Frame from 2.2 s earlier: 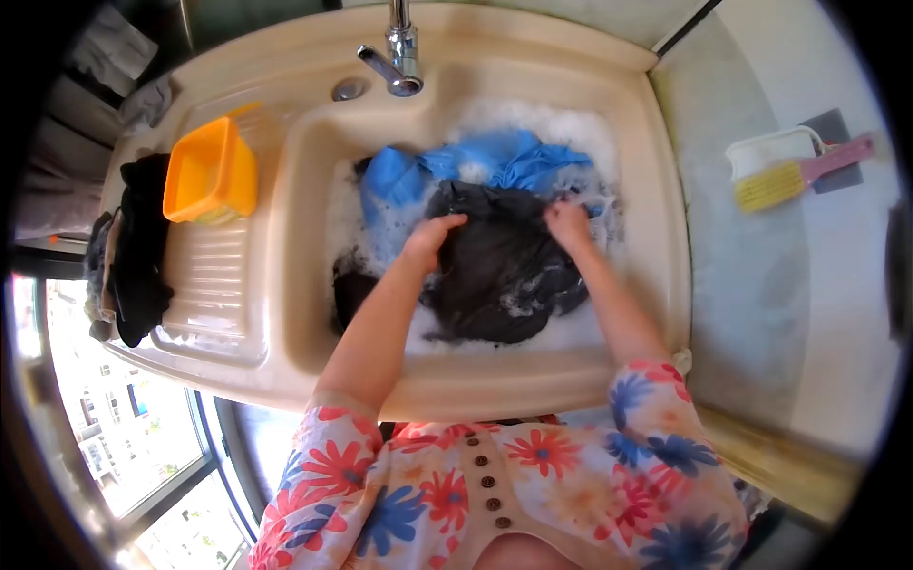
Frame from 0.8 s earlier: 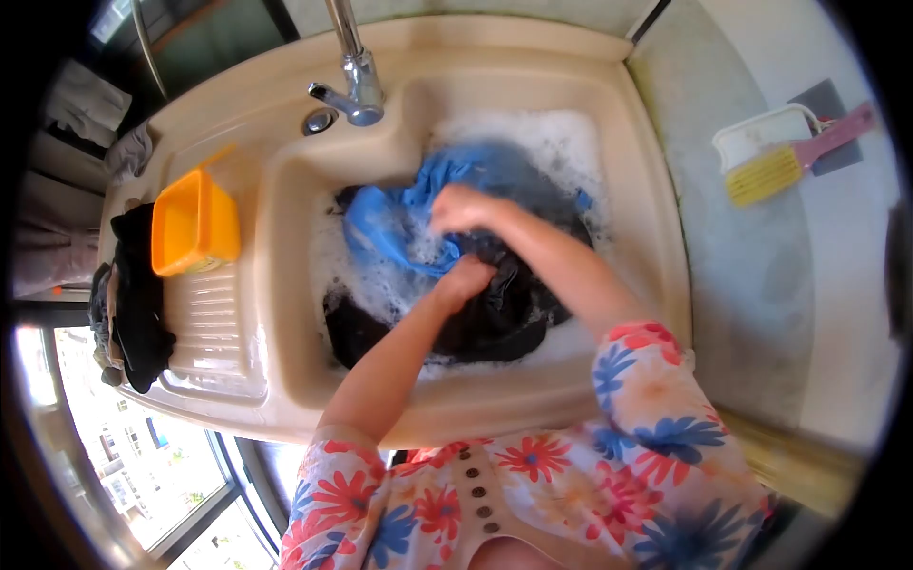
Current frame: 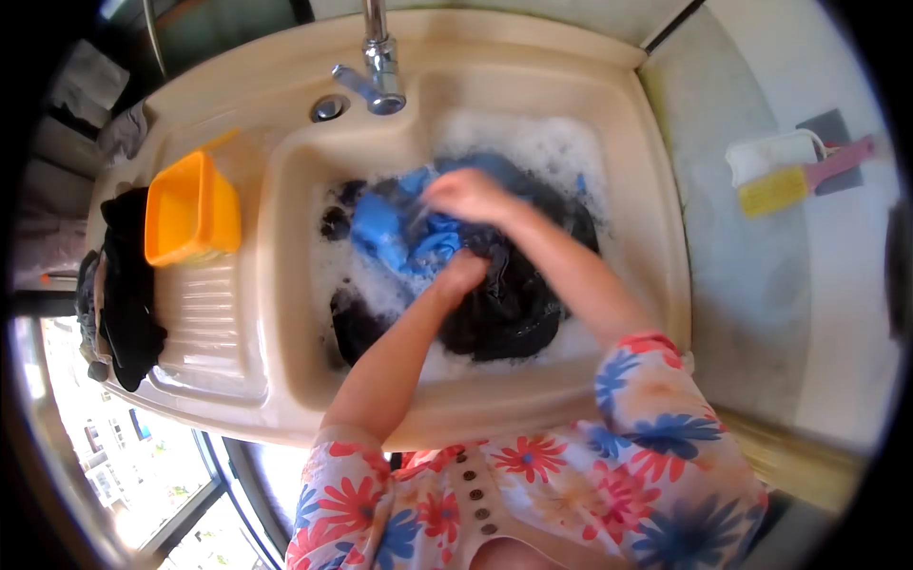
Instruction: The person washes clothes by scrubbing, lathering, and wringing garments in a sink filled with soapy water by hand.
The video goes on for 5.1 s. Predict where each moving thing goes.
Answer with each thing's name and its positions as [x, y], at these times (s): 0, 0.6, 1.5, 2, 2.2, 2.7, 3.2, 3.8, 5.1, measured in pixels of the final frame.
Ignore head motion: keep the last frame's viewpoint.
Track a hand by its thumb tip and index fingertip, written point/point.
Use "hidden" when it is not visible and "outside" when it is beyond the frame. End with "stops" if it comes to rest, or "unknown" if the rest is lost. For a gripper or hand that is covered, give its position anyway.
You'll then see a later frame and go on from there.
dark grey garment: [506, 296] [507, 294] [518, 292] [512, 308] [518, 272] [522, 288] [504, 289] [511, 234] [506, 259]
small navy garment: hidden hidden [497, 155] [430, 212] [400, 239] [381, 223] stops
left hand: [490, 261]/[496, 259] [486, 262]/[490, 266] [487, 265]/[490, 266] [489, 262]/[488, 260] [484, 280]/[477, 277] [488, 263]/[490, 266] [504, 244]/[515, 233] [454, 155]/[464, 160] [460, 166]/[480, 177]
right hand: [436, 206]/[430, 195] [460, 166]/[467, 156] [492, 106]/[492, 106] [409, 195]/[411, 193] [339, 281]/[332, 273] [504, 183]/[506, 173] [505, 265]/[503, 258] [569, 167]/[583, 168] [504, 213]/[506, 190]

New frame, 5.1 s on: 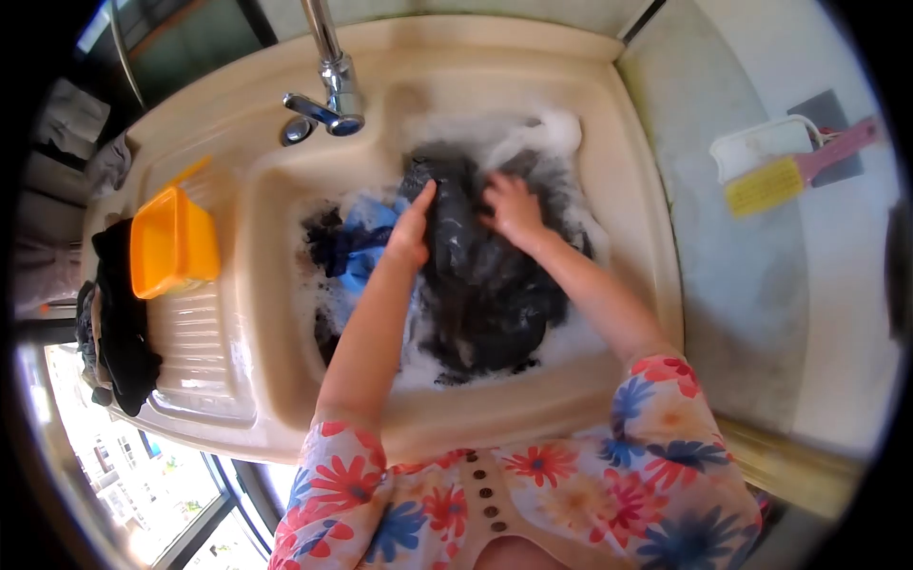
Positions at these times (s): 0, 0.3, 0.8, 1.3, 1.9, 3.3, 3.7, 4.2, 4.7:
dark grey garment: [485, 271] [494, 297] [504, 285] [503, 271] [508, 264] [486, 223] [493, 217] [457, 246] [461, 272]
left hand: [429, 180]/[453, 189] [429, 192]/[446, 190] [515, 269]/[530, 246] [441, 242]/[424, 218] [386, 208]/[370, 196] [429, 246]/[412, 221] [422, 257]/[412, 244] [264, 278]/[284, 247] [321, 348]/[343, 339]
right hand: [481, 224]/[483, 199] [429, 242]/[441, 234] [515, 193]/[519, 160] [560, 227]/[554, 206] [634, 184]/[620, 162] [517, 219]/[524, 218] [527, 233]/[536, 231] [608, 148]/[597, 147] [592, 207]/[577, 204]

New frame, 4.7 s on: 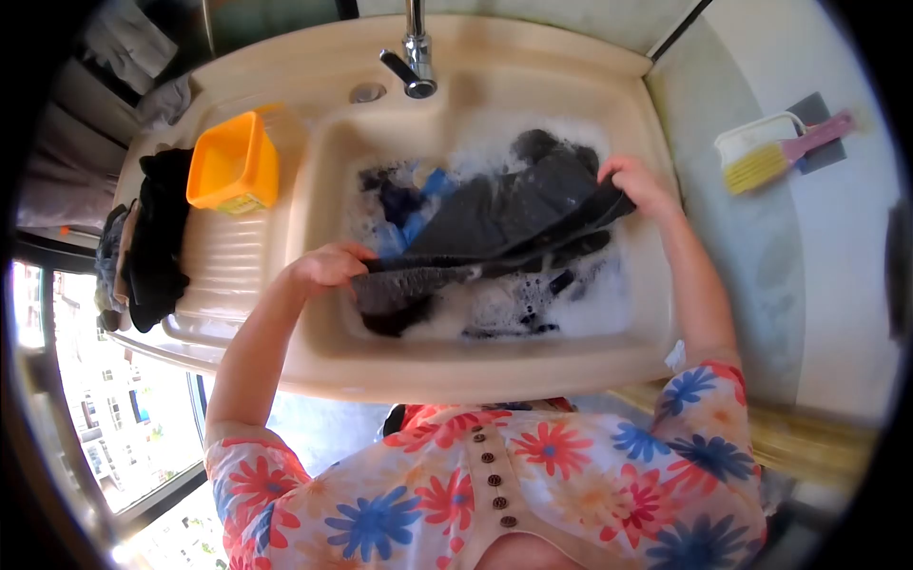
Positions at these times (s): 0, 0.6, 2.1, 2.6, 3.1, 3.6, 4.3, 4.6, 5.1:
dark grey garment: [502, 221] [513, 218] [516, 221] [554, 161] [563, 158] [529, 174] [642, 43] [588, 89] [522, 141]
light blue garment: [407, 225] [407, 225] [407, 225] [407, 225] [407, 225] [407, 225] [453, 224] [430, 231] [425, 201]
small beige cloth piece: [424, 177] [424, 177] [424, 177] [424, 177] [424, 177] [424, 177] [438, 217] [435, 219] hidden
left hand: [363, 276]/[384, 274] [416, 276]/[423, 263] [489, 207]/[504, 206] [506, 221]/[475, 168] [528, 189]/[509, 123] [525, 220]/[524, 196] [429, 236]/[433, 209] [425, 229]/[423, 208] [456, 225]/[435, 158]
right hand: [615, 184]/[602, 180] [603, 162]/[592, 159] [498, 244]/[503, 183] [602, 99]/[594, 63] [602, 158]/[614, 110] [557, 226]/[562, 218] outside [651, 57]/[660, 23] [561, 105]/[560, 71]

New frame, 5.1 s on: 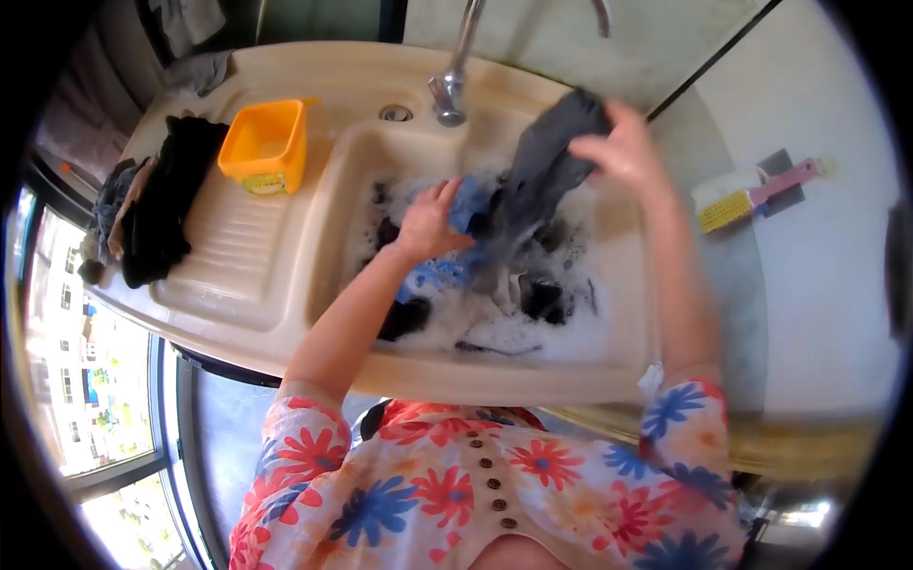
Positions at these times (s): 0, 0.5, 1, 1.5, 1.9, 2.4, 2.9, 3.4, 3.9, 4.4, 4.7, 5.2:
dark grey garment: [542, 171] [611, 100] [514, 226] [540, 212] [527, 221] [549, 223] [539, 242] [549, 228] [522, 225] [511, 191] [523, 225] [514, 236]
left hand: [466, 240]/[459, 178] [509, 166]/[500, 142] [548, 184]/[552, 152] [548, 187]/[547, 159] [533, 245]/[537, 244] [545, 232]/[574, 243] [518, 300]/[515, 293] [512, 235]/[550, 252] [493, 262]/[486, 231] [475, 188]/[460, 164] [567, 278]/[581, 262] [550, 304]/[554, 301]
right hand: [578, 146]/[579, 120] [725, 92]/[715, 70] [517, 251]/[534, 197] [549, 176]/[544, 166] [525, 179]/[522, 178] [599, 200]/[557, 183] [542, 198]/[549, 197] [621, 190]/[587, 162] [557, 180]/[564, 173] [573, 196]/[569, 187] [525, 226]/[521, 211] [497, 196]/[495, 187]

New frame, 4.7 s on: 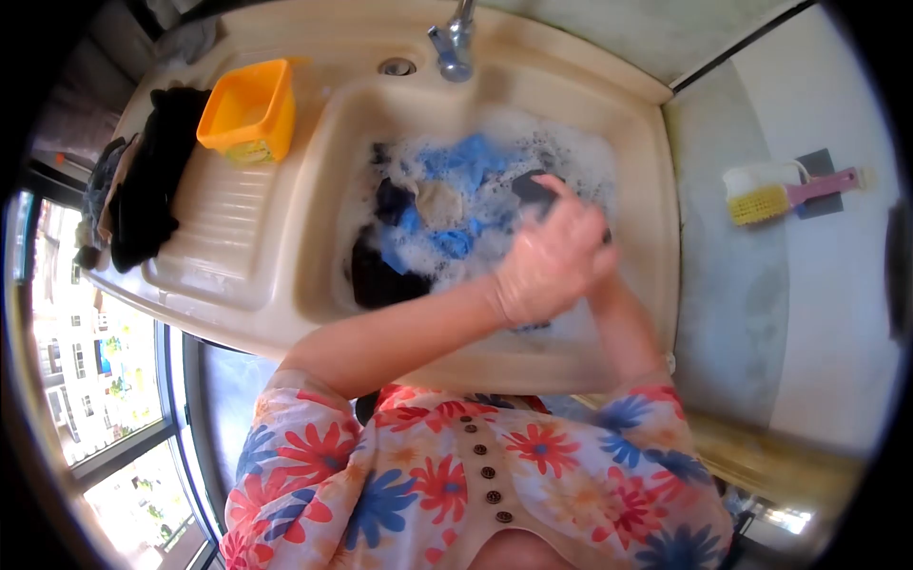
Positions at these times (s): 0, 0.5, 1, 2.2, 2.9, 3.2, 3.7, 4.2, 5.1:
dark grey garment: [535, 197] [524, 207] [263, 116] [184, 193] stops
small beige cloth piece: [438, 204] [438, 204] [438, 204] [445, 202] [377, 157] stops
off-white garment: hidden hidden hidden [523, 265] [486, 260] [512, 232] [528, 215] [520, 221] [534, 201]
left hand: [581, 267]/[598, 251] [560, 286]/[564, 283] [220, 125]/[215, 72] [431, 207]/[446, 195] [464, 258]/[481, 230] [417, 244]/[424, 213] [488, 156]/[492, 153] [499, 166]/[509, 179] [497, 202]/[493, 178]
right hand: [537, 198]/[533, 180] [506, 161]/[506, 150] [463, 179]/[436, 182] [524, 239]/[519, 238] [494, 277]/[501, 256] [551, 216]/[547, 200] [609, 192]/[624, 183] [560, 202]/[556, 200] [570, 186]/[587, 184]

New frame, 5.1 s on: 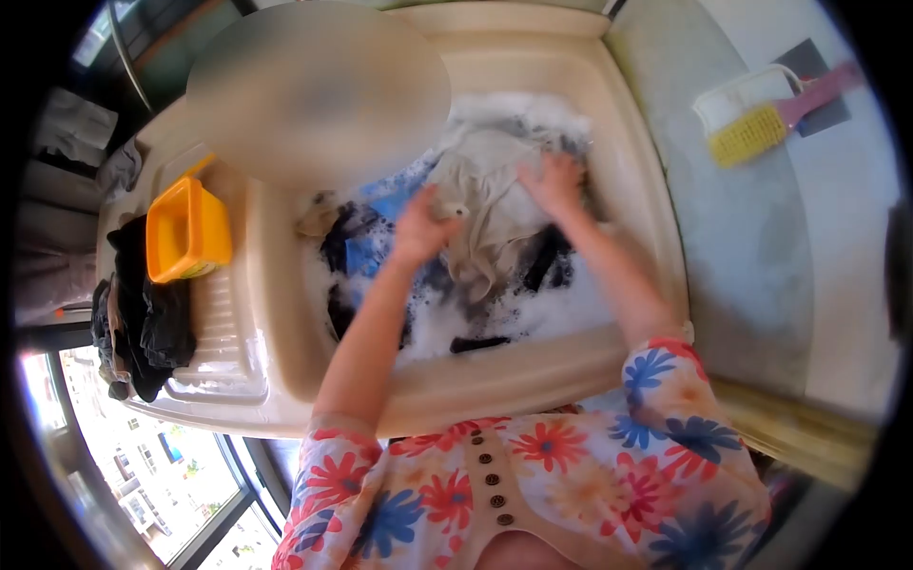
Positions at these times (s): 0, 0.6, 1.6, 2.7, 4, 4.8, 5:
off-white garment: [489, 199] [475, 251] [458, 217] [491, 214] [440, 261] [488, 243] [491, 206]
left hand: [448, 218]/[437, 193] [444, 210]/[467, 202] [429, 200]/[438, 182] [423, 194]/[404, 149] [349, 221]/[373, 190] [458, 178]/[478, 180] [441, 147]/[452, 149]
right hand: [525, 168]/[545, 156] [443, 206]/[447, 212] [423, 259]/[434, 248] [594, 128]/[577, 133] [528, 264]/[511, 244] [467, 166]/[474, 171] [528, 104]/[535, 109]

